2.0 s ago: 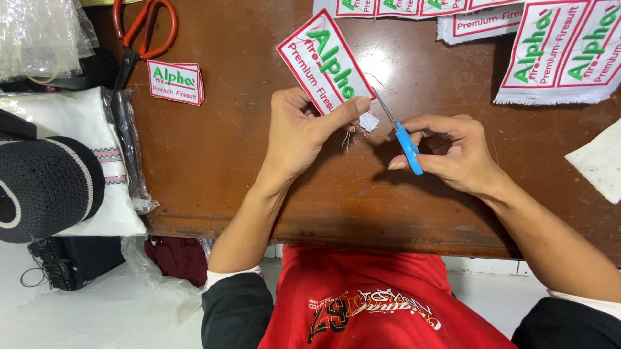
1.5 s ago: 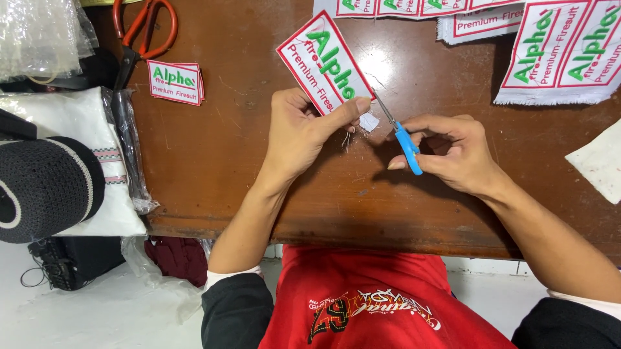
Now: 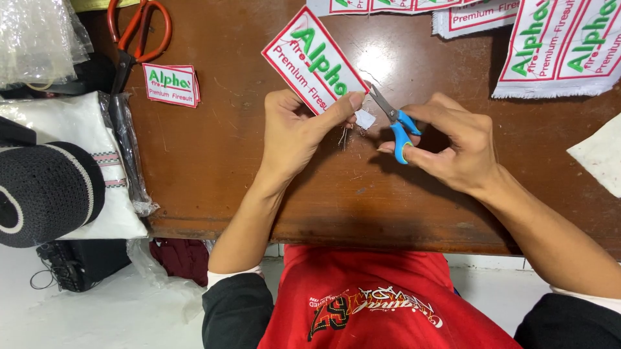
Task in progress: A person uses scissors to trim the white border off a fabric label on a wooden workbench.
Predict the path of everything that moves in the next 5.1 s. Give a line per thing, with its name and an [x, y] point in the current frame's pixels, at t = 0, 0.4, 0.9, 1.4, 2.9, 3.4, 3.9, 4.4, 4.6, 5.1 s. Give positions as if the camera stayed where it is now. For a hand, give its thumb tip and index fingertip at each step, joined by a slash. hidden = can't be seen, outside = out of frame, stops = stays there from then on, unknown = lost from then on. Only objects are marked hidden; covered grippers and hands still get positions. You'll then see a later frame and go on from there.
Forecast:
white Alpha fabric label with red border: [315, 63] [317, 65] [316, 66] [315, 65] [320, 70] stops
small blue-handled scissors: [397, 120] [396, 121] [397, 121] [396, 121] [395, 123] [396, 123] [398, 133] stops
left hand: [360, 100]/[351, 98] [364, 100]/[354, 100] [365, 96]/[357, 99] [363, 95]/[357, 96] [366, 102]/[361, 101] [369, 107]/[364, 104] [369, 109]/[363, 109] stops
right hand: [390, 137]/[395, 115] [389, 136]/[395, 115] [387, 138]/[394, 119] [387, 141]/[395, 120] [386, 144]/[396, 118] [383, 146]/[393, 119] [387, 164]/[388, 136] [385, 165]/[386, 135] [387, 163]/[388, 136] [382, 161]/[385, 134]

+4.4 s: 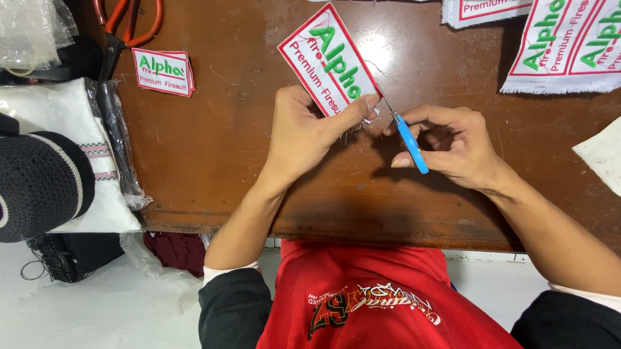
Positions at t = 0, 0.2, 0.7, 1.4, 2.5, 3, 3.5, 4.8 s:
white Alpha fabric label with red border: [330, 61] [329, 61] [328, 60] [319, 58] stops
left hand: [379, 101]/[371, 106] [378, 101]/[371, 105] [376, 100]/[371, 106] [372, 94]/[364, 104] [370, 94]/[364, 103] [367, 90]/[360, 101] [368, 90]/[359, 96] [368, 91]/[359, 95]
right hand: [390, 161]/[391, 129] [391, 159]/[394, 130] [386, 156]/[390, 128] [390, 159]/[394, 132] [389, 155]/[395, 129] [388, 153]/[394, 128] [386, 145]/[395, 122] [387, 150]/[393, 126]

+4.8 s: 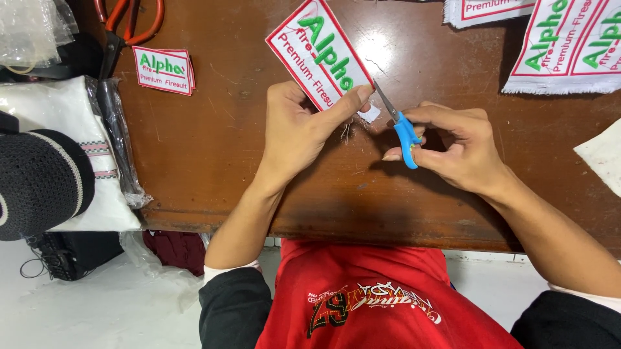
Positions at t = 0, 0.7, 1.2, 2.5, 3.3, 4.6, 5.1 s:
white Alpha fabric label with red border: [320, 55] [324, 56] [324, 57] [323, 58] [327, 58] [330, 60] [331, 62]

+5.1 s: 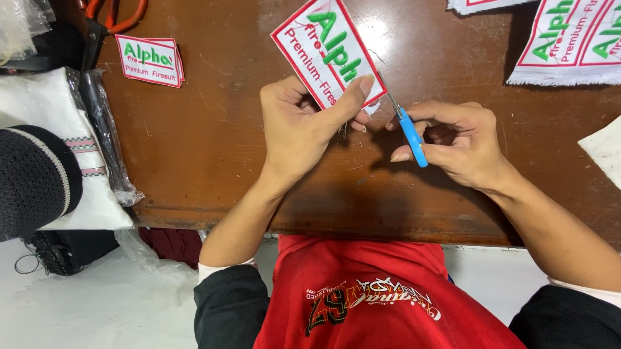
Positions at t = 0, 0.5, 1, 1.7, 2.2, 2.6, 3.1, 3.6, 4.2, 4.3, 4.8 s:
white Alpha fabric label with red border: [329, 52] [328, 52] [335, 55] [334, 60] [336, 63] [336, 64] [336, 64] [334, 66] [341, 70] stops

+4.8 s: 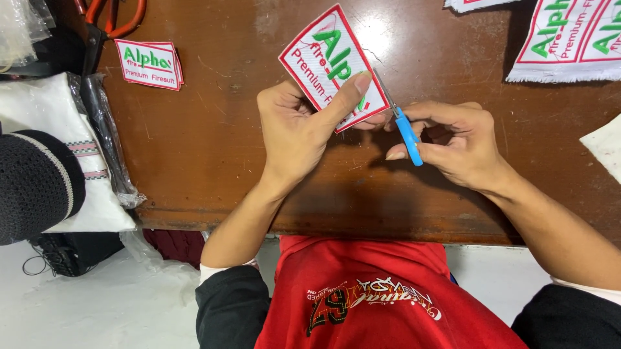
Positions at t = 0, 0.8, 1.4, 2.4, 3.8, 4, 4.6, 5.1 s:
white Alpha fabric label with red border: [334, 70] [327, 65] [326, 66] [318, 59] stops
right hand: [390, 158]/[393, 120] [393, 164]/[396, 124] [391, 161]/[397, 122] [392, 165]/[396, 127] [393, 163]/[401, 122] [392, 160]/[399, 124] [391, 162]/[400, 122] [387, 149]/[401, 110]

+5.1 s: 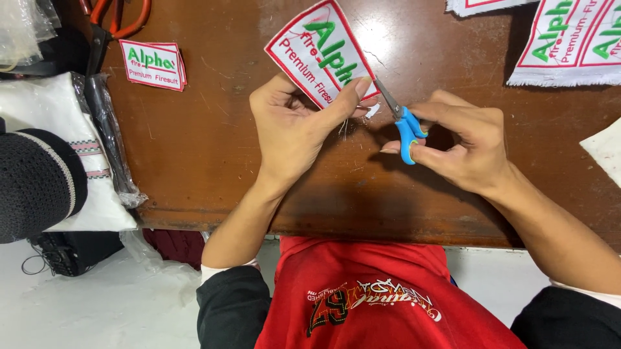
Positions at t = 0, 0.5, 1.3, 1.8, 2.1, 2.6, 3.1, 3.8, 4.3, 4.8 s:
white Alpha fabric label with red border: [323, 58] [322, 58] [321, 60] [328, 59] [331, 69] [337, 82] stops
left hand: [363, 85]/[354, 88] [364, 86]/[355, 83] [360, 85]/[354, 83] [363, 88]/[355, 81] [359, 79]/[353, 86] [366, 86]/[355, 96] [367, 87]/[348, 109] [364, 84]/[348, 107] stops
right hand: [388, 151]/[403, 112] [388, 145]/[404, 111] [388, 152]/[402, 111] [388, 152]/[401, 108] [387, 155]/[401, 113] [393, 167]/[398, 127] stops

